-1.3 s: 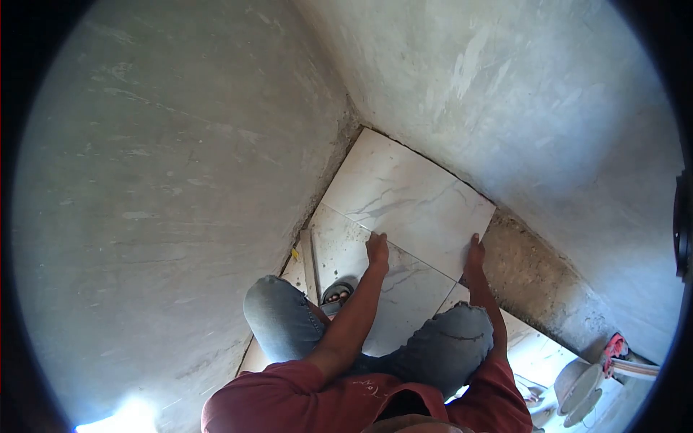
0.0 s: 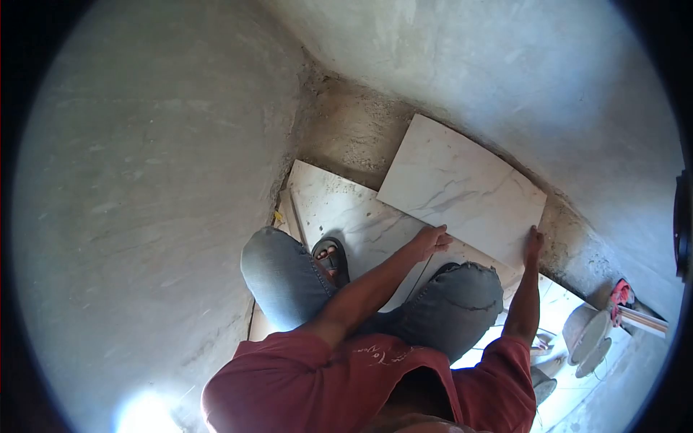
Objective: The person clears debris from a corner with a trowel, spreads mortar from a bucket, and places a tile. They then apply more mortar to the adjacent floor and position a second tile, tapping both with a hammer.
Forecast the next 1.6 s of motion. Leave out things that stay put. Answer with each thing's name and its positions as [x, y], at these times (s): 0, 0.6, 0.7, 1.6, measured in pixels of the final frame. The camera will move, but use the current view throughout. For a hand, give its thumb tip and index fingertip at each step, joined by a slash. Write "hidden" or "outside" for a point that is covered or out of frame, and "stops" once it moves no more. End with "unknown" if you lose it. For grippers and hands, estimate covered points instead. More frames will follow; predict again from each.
white marble-patterned tile: [463, 186] [473, 194] [480, 200] [486, 200]
left hand: [442, 224]/[446, 232] [442, 224]/[439, 236] [442, 223]/[438, 237] [434, 201]/[417, 201]
right hand: [529, 224]/[526, 230] [529, 232]/[527, 242] [532, 242]/[533, 244] [521, 356]/[529, 348]

